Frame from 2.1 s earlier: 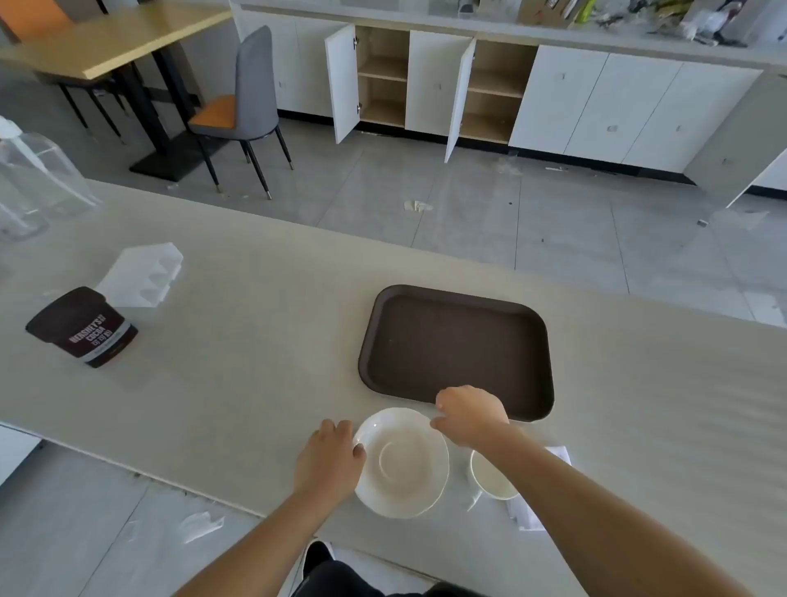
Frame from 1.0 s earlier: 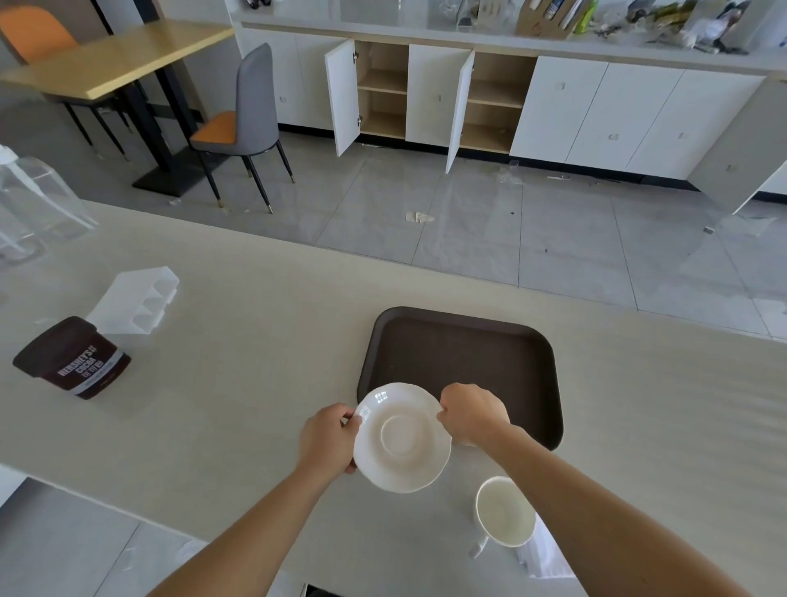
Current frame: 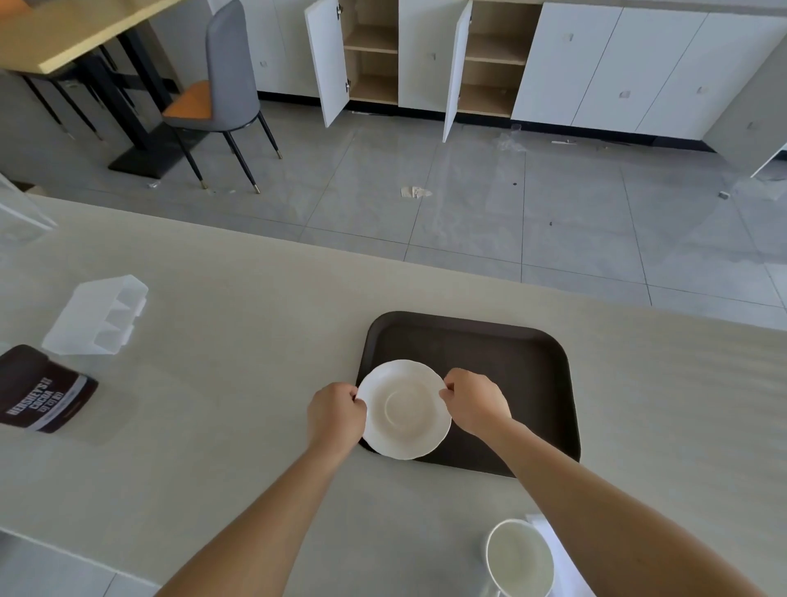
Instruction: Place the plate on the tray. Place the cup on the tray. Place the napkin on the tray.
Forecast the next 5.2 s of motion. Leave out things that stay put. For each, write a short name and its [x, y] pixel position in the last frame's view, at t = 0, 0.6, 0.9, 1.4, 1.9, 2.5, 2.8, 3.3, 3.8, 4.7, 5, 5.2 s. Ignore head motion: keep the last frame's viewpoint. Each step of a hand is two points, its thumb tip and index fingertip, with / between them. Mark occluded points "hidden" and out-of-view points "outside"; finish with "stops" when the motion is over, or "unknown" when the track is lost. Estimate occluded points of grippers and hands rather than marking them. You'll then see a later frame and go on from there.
white cup with handle: [518, 560] [518, 560] [518, 560] [518, 560] [518, 560] [501, 534] [506, 490] [484, 407] stops
folded white napkin: [564, 569] [564, 569] [564, 569] [564, 569] [564, 569] [564, 569] [564, 569] [564, 569] [564, 569] [564, 569] [564, 569] outside
left hand: [343, 412]/[344, 408] [338, 436]/[343, 427] [352, 454]/[340, 432] [351, 454]/[338, 430] stops
right hand: [447, 388]/[448, 394] [455, 396]/[453, 384] [484, 422]/[480, 413] [562, 539]/[560, 549] [479, 590]/outside [521, 587]/outside [539, 529]/[532, 529] [528, 420]/[521, 423] [524, 410]/[515, 409] [597, 531]/[619, 517] [586, 547]/[610, 547] [588, 548]/[606, 560]

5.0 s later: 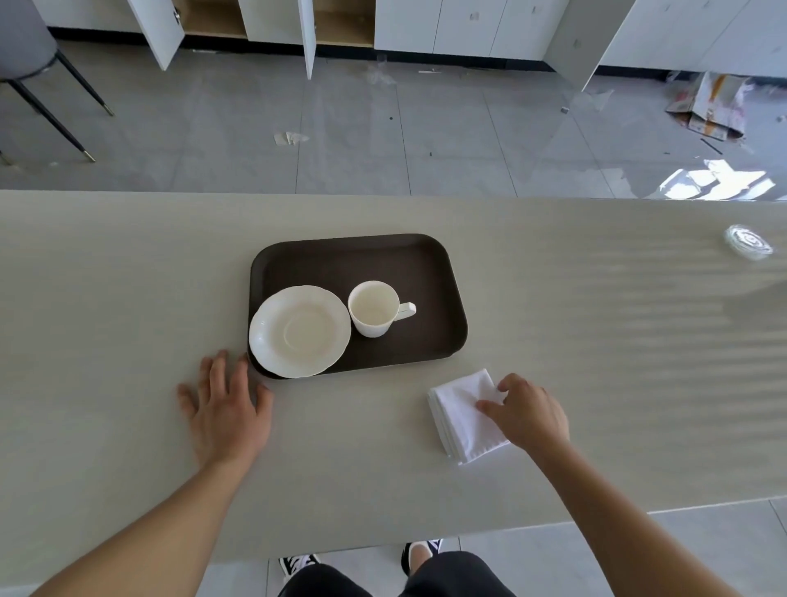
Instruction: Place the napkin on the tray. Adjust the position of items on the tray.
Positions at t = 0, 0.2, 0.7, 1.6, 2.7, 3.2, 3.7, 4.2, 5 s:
white saucer plate: [300, 331] [300, 331] [300, 331] [300, 331] [300, 331] [300, 331] [301, 332] [305, 319] [305, 280]
folded white napkin: [470, 417] [467, 417] [465, 356] [441, 291] [406, 302] stops
right hand: [481, 398]/[500, 392] [483, 398]/[496, 402] [490, 338]/[498, 338] [458, 286]/[463, 282] [417, 273]/[417, 262] [339, 264]/[344, 260] [314, 290]/[320, 290] [329, 272]/[328, 281] [345, 261]/[343, 262]

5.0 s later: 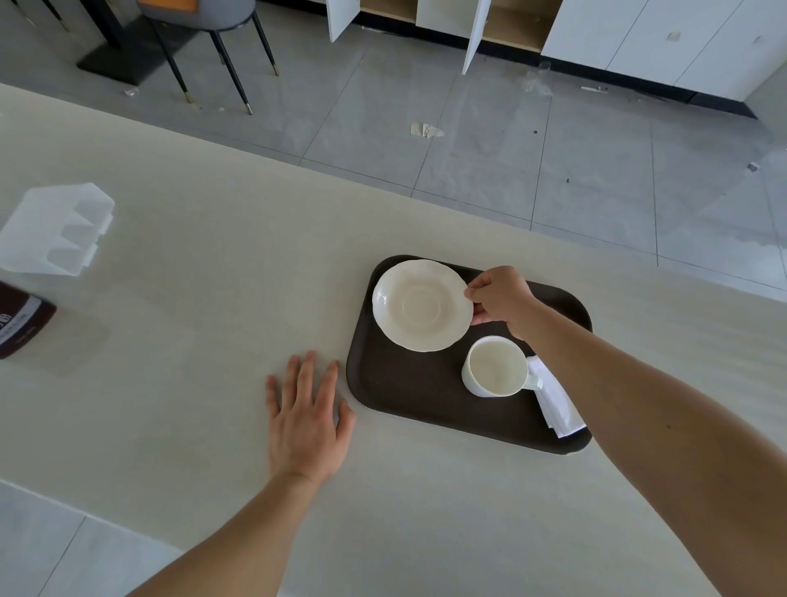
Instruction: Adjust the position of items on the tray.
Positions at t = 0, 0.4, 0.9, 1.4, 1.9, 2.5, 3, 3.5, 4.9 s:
white cup with handle: [496, 368] [496, 368] [496, 368] [496, 368] [496, 368] [491, 367] [503, 318] [495, 309] [496, 308]
right hand: [470, 296]/[467, 296] [464, 300]/[464, 300] [459, 301]/[458, 300] [458, 296]/[458, 298] [546, 339]/[527, 330] [530, 381]/[529, 383] [524, 342]/[521, 355] [492, 332]/[496, 351] [476, 334]/[483, 345]

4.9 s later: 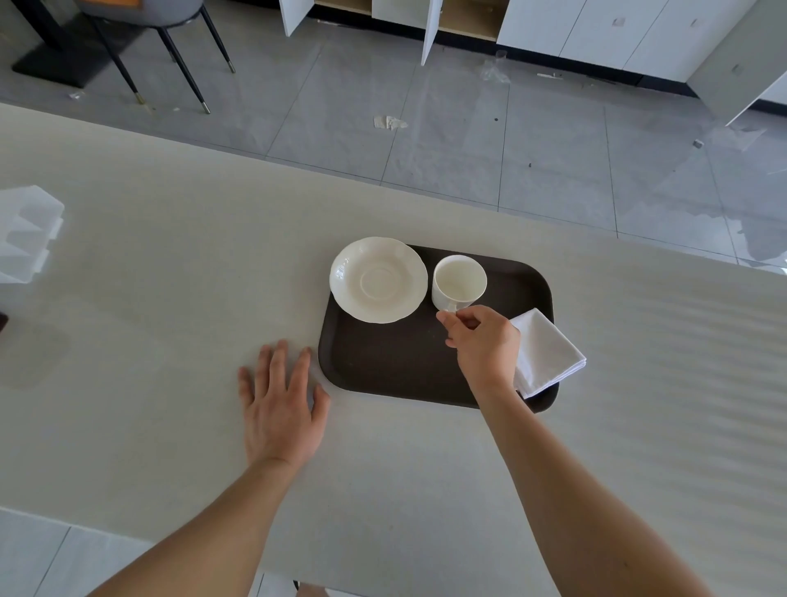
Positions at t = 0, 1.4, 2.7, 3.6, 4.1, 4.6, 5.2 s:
folded white napkin: [544, 352] [538, 357] [555, 346] [547, 293] [547, 289] [541, 289] [533, 286]
left hand: [311, 389]/[300, 356] [311, 390]/[299, 359] [499, 374]/[496, 354] [495, 350]/[491, 325] [497, 349]/[487, 323] [499, 361]/[493, 327] [516, 363]/[502, 321]
right hand: [441, 309]/[449, 319] [563, 351]/[566, 359] [550, 356]/[553, 360] [542, 314]/[546, 320] [535, 312]/[550, 315] [530, 332]/[541, 316] [502, 300]/[492, 271]

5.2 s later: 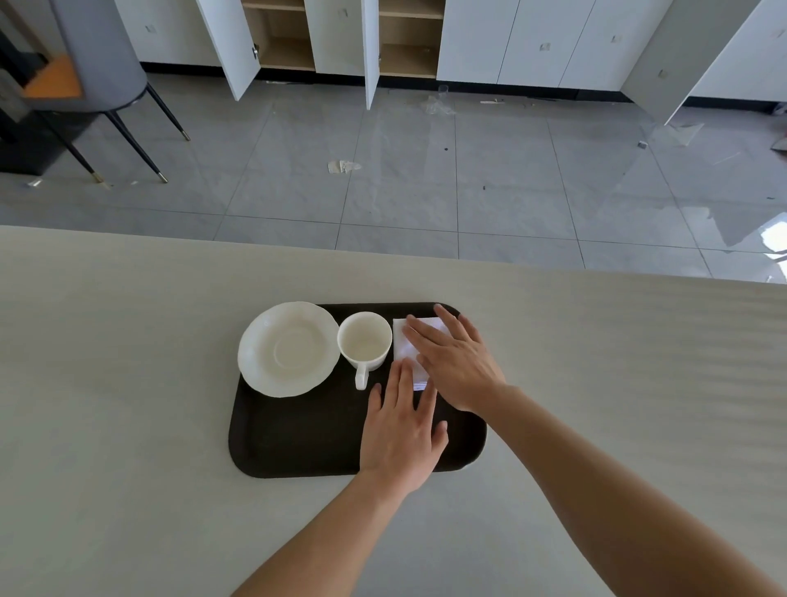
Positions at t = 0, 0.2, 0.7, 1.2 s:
right hand: [420, 353]/[409, 323] [412, 351]/[397, 319] [444, 344]/[442, 315] [476, 369]/[465, 351]

